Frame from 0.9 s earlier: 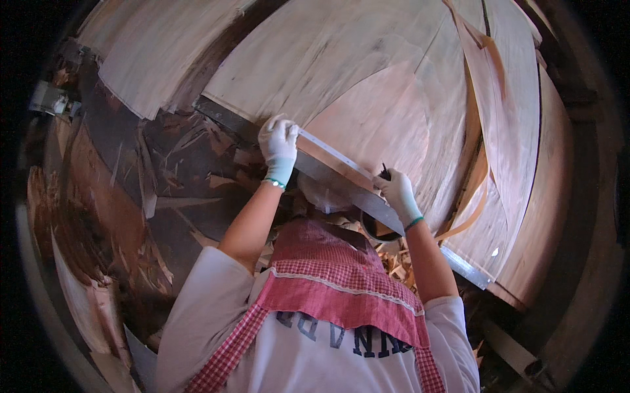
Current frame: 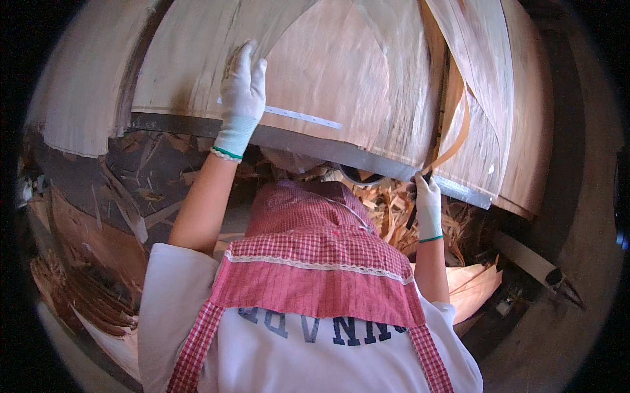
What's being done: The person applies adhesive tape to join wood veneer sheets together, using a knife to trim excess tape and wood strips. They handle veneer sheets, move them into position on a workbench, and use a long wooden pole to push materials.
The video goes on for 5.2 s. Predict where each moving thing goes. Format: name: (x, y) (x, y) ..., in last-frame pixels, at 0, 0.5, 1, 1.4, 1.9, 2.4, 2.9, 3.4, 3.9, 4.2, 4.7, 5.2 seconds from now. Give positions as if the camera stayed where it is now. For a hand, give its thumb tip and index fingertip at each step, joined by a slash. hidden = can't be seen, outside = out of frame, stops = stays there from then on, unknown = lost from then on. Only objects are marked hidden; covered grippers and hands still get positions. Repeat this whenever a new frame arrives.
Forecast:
small dark-handled knife: (420, 196) (399, 234) (336, 196) (330, 201) (423, 255) (384, 247) (398, 233) (412, 251) (388, 190) (377, 180) (309, 184) (391, 182)
long white tape strip: hidden hidden hidden hidden (376, 234) (371, 238) (382, 227) (380, 219) (297, 175) (261, 154) (145, 192) (341, 175)
left hand: (263, 60)/(253, 42) (360, 221)/(364, 221) (280, 159)/(279, 161) (303, 162)/(302, 156) (332, 222)/(327, 215) (375, 244)/(373, 237) (374, 238)/(376, 231) (349, 192)/(347, 193) (363, 159)/(356, 153) (239, 160)/(234, 162) (227, 182)/(224, 182) (305, 164)/(299, 153)
right hand: (419, 172)/(414, 178) (396, 220)/(393, 220) (330, 198)/(333, 194) (323, 202)/(326, 196) (418, 256)/(419, 249) (377, 251)/(374, 245) (394, 231)/(394, 217) (408, 250)/(410, 247) (385, 180)/(383, 178) (373, 177)/(377, 172) (307, 187)/(300, 173) (381, 186)/(380, 180)

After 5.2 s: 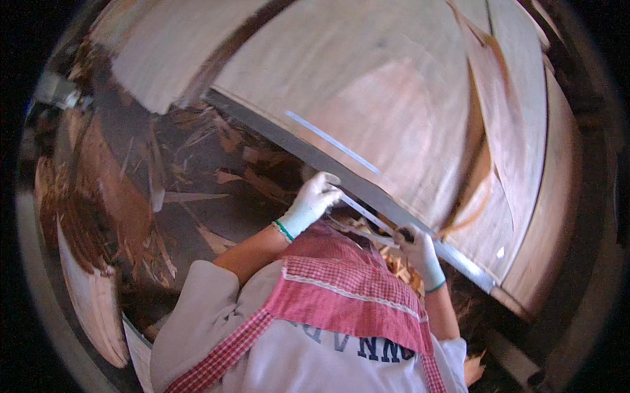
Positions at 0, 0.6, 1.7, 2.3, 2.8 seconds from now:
small dark-handled knife: (407, 235) (426, 207) (406, 103) (429, 106) (439, 100)
long white tape strip: (366, 213) (398, 188) (411, 173) (413, 157) (413, 151)
left hand: (340, 192)/(338, 181) (378, 159)/(374, 154) (362, 116)/(352, 89) (371, 95)/(370, 76) (411, 76)/(417, 70)
right hand: (397, 235)/(397, 230) (416, 211)/(418, 209) (397, 102)/(401, 106) (412, 85)/(413, 92) (423, 82)/(430, 89)

